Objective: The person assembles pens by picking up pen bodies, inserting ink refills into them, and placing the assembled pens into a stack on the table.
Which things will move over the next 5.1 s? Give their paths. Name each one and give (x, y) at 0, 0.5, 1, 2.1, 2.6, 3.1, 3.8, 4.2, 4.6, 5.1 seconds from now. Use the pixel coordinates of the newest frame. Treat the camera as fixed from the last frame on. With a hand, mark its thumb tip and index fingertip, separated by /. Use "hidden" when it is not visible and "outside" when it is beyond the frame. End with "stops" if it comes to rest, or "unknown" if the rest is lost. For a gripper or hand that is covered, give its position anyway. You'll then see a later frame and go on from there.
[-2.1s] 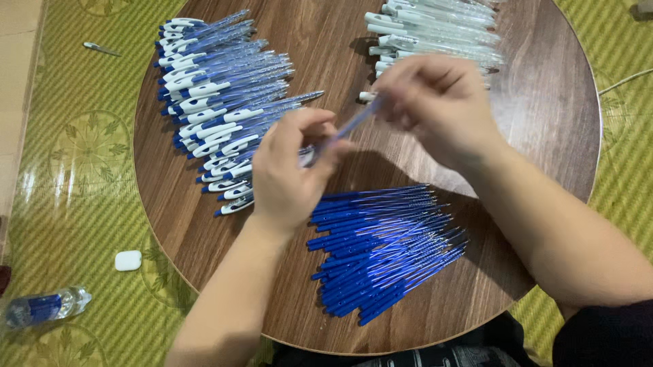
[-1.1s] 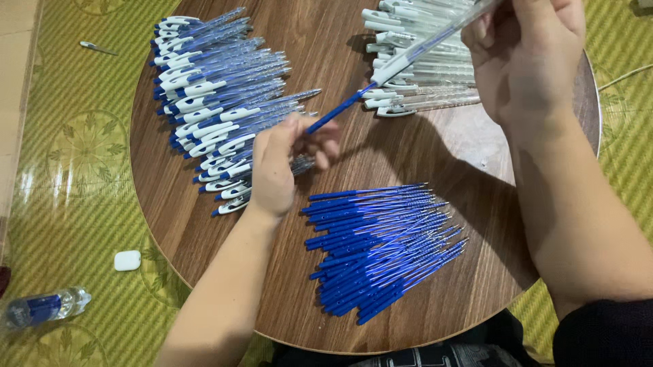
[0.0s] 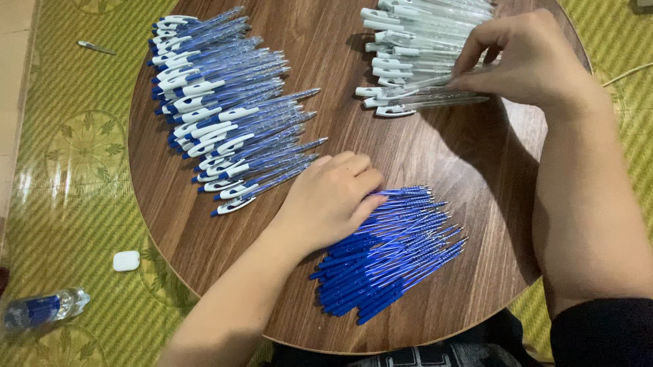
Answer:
clear pen barrel with white clip: hidden hidden (310, 135) (440, 40) (466, 36) (447, 64) (436, 63) hidden hidden hidden
blue ink refill: hidden hidden (310, 135) (370, 92) (357, 129) (388, 204) hidden hidden hidden hidden
clear pen barrel with white clip: hidden hidden hidden (250, 201) (250, 201) (250, 201) (282, 176) (303, 133) (388, 86) (398, 61)
blue ink refill: hidden hidden hidden hidden hidden (274, 183) (282, 176) (304, 133) (388, 88) (378, 72)
left hand: (387, 199)/(367, 194) (320, 148)/(306, 147) (328, 141)/(311, 133) (303, 120)/(340, 145) (355, 137)/(351, 139) (393, 207)/(374, 207) (298, 184)/(279, 165) (312, 145)/(298, 145) (327, 133)/(347, 115) (292, 110)/(317, 144)
right hand: (451, 86)/(463, 76) (446, 77)/(461, 66) (396, 119)/(397, 85) outside/(509, 13) outside/(559, 4) (461, 71)/(465, 59) (460, 72)/(458, 54) (404, 98)/(404, 74) (455, 16)/(424, 44) (470, 4)/(443, 20)

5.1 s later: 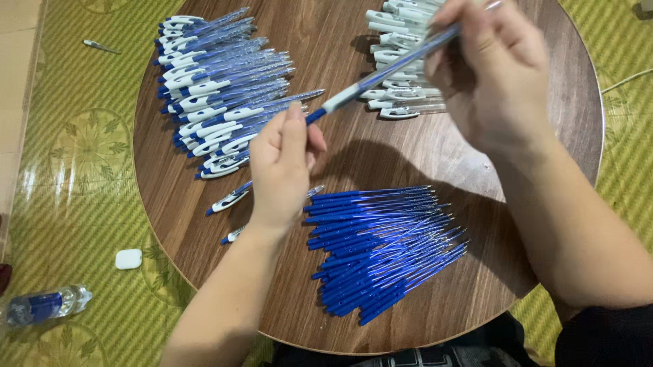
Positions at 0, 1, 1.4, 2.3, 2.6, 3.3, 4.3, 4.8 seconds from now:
clear pen barrel with white clip: (403, 63) (453, 39) (441, 72) hidden hidden hidden hidden hidden
blue ink refill: (383, 74) (400, 186) (399, 191) (383, 159) (388, 160) (384, 187) (394, 187) (394, 187)
clear pen barrel with white clip: (236, 236) (236, 236) (236, 236) (305, 164) (305, 172) (318, 153) (375, 82) (446, 50)
blue ink refill: (299, 200) (299, 200) (299, 200) (305, 164) (305, 172) (318, 153) (370, 85) (364, 109)
blue pen with white clip: (242, 191) (242, 191) (242, 191) (223, 182) (229, 181) stops
left hand: (297, 111)/(321, 145) (406, 201)/(401, 197) (395, 198)/(369, 182) (305, 170)/(300, 172) (305, 175)/(304, 179) (328, 160)/(330, 153) (296, 114)/(308, 141) (311, 115)/(338, 126)
right hand: (474, 8)/(447, 23) (469, 57)/(484, 46) (451, 79)/(462, 65) (399, 171)/(393, 168) (394, 161)/(392, 151) (366, 182)/(355, 171) (451, 21)/(421, 47) outside/(516, 26)

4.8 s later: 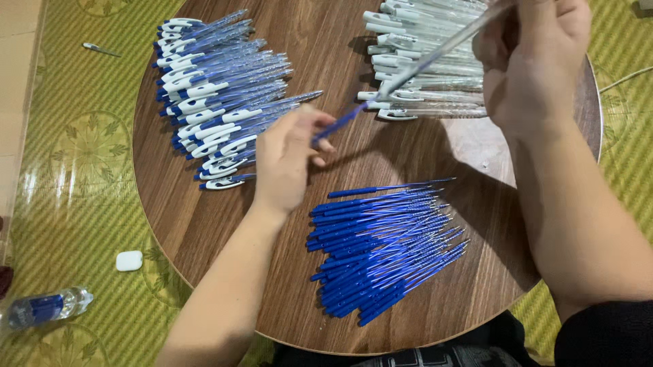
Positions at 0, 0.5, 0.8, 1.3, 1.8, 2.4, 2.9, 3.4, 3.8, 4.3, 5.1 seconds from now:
clear pen barrel with white clip: (444, 49) (435, 42) (431, 39) (437, 48) hidden hidden hidden hidden hidden hidden hidden
blue ink refill: (362, 108) (357, 142) (402, 187) (368, 190) (368, 190) hidden hidden hidden hidden hidden hidden
clear pen barrel with white clip: hidden hidden hidden (267, 112) (294, 126) (411, 62) (427, 54) (432, 57) outside (446, 15) hidden
blue ink refill: hidden hidden hidden (267, 112) (294, 126) (406, 66) (390, 79) (358, 129) (403, 184) hidden hidden
bunch of blue pens with white clips: hidden hidden hidden hidden hidden (240, 155) (240, 155) (240, 155) (240, 155) (240, 155) (261, 154)
left hand: (309, 115)/(336, 125) (362, 146)/(368, 156) (405, 194)/(384, 194) (292, 131)/(275, 115) (317, 122)/(311, 116) (330, 128)/(341, 139) (312, 115)/(314, 141) (362, 139)/(366, 145) (405, 190)/(406, 181) (428, 212)/(391, 200) (290, 145)/(269, 129)
right hand: outside/(514, 24) outside (457, 43)/(468, 24) (454, 62)/(452, 40) (390, 98)/(388, 69) (408, 61)/(407, 62) (428, 51)/(421, 50) (447, 25)/(451, 41) (513, 12)/outside (451, 42)/(466, 26) (430, 75)/(432, 59)

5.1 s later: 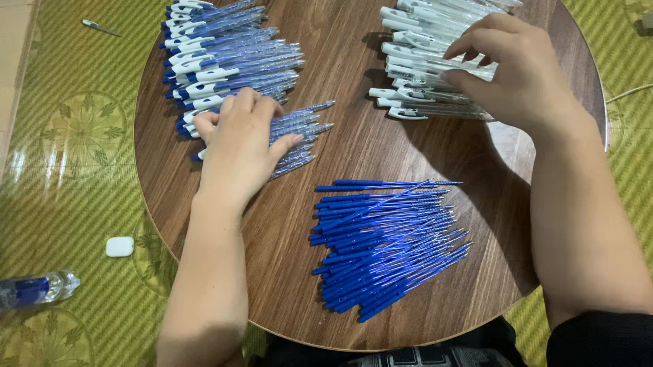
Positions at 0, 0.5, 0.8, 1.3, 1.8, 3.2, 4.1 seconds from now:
clear pen barrel with white clip: (276, 120) (343, 129) (383, 95) (423, 80) (425, 80) (469, 36) hidden
blue ink refill: (276, 120) (343, 129) (384, 94) (418, 84) (421, 84) (234, 31) (414, 133)
clear pen barrel with white clip: hidden hidden hidden (329, 160) (336, 165) (276, 135) (337, 158)
blue ink refill: hidden hidden hidden (329, 160) (336, 165) (276, 135) (337, 158)
bunch of blue pens with white clips: (273, 145) (244, 160) stops
left hand: (300, 138)/(280, 120) (336, 137)/(342, 121) (352, 132)/(353, 106) (362, 149)/(360, 130) (358, 146)/(354, 158) (235, 108)/(263, 118) (344, 155)/(350, 156)
right hand: (447, 76)/(450, 60) (375, 133)/(364, 97) (431, 51)/(426, 60) (482, 13)/(459, 34) (493, 11)/(471, 29) (477, 47)/(479, 31) (442, 133)/(429, 124)

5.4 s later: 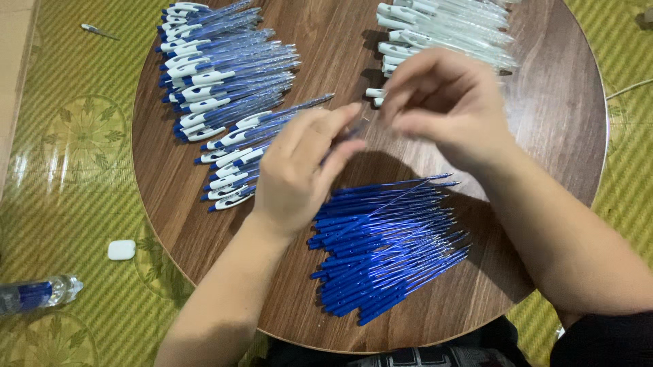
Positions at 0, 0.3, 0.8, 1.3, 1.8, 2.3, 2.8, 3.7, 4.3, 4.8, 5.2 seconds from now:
clear pen barrel with white clip: (337, 141) (365, 121) (401, 78) (461, 41) (459, 64) (473, 23) hidden hidden hidden hidden hidden
blue ink refill: (337, 141) (365, 121) (395, 82) (380, 84) (365, 138) (401, 184) (380, 187) (349, 167) (389, 177) stops
clear pen barrel with white clip: hidden hidden hidden hidden hidden hidden hidden (296, 118) (344, 139) (410, 81) (400, 67)
blue ink refill: hidden hidden hidden hidden hidden hidden hidden (296, 118) (344, 139) (410, 81) (389, 72)
left hand: (359, 138)/(353, 110) (361, 145)/(344, 117) (330, 133)/(316, 130) (311, 106)/(305, 126) (370, 141)/(365, 148) (409, 201)/(391, 200) (320, 130)/(307, 122) (311, 121)/(300, 119) (358, 143)/(352, 129) (345, 137)/(362, 118) (293, 101)/(314, 139)
right hand: (387, 119)/(394, 86) (415, 73)/(421, 81) (491, 8)/(450, 40) outside/(534, 11) outside/(521, 23) (491, 20)/(506, 5) (468, 61)/(468, 43) (349, 171)/(340, 162) (366, 135)/(352, 112) (469, 12)/(448, 43) (469, 23)/(448, 33)

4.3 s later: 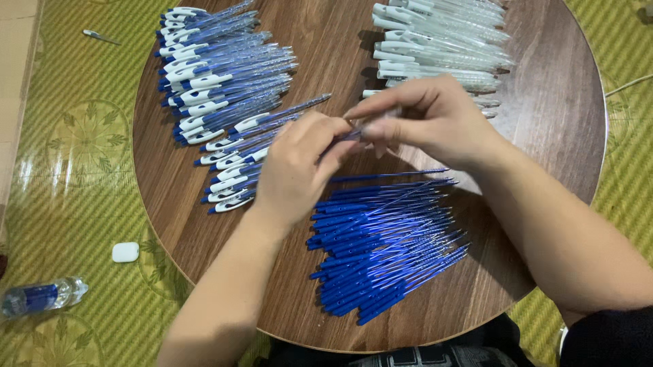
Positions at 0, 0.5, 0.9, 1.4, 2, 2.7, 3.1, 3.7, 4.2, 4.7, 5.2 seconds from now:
clear pen barrel with white clip: (342, 139) (406, 79) (396, 66) (423, 63) (487, 27) hidden hidden hidden hidden hidden hidden
blue ink refill: (342, 139) (406, 79) (385, 71) (377, 96) (327, 124) (346, 126) (402, 69) (523, 117) (544, 165) (512, 196) (513, 190)
blue plastic refill end tube: hidden hidden (308, 108) (341, 92) (341, 92) (341, 92) (341, 89) (340, 86) (366, 105) (394, 154) (399, 150)
left hand: (357, 142)/(350, 128) (342, 136)/(359, 117) (291, 102)/(313, 139) (316, 114)/(333, 128) (338, 127)/(340, 118) (360, 126)/(365, 103) (409, 68)/(421, 37) (353, 74)/(327, 62) (364, 61)/(354, 45) (372, 114)/(380, 108) (370, 121)/(374, 117)
right hand: (363, 134)/(349, 111) (464, 9)/(443, 41) (464, 20)/(444, 31) outside/(477, 24) outside/(568, 1) (409, 87)/(411, 66) (394, 96)/(392, 84) (562, 93)/(527, 105) (586, 165)/(560, 165) (562, 203)/(532, 194) (558, 198)/(529, 188)

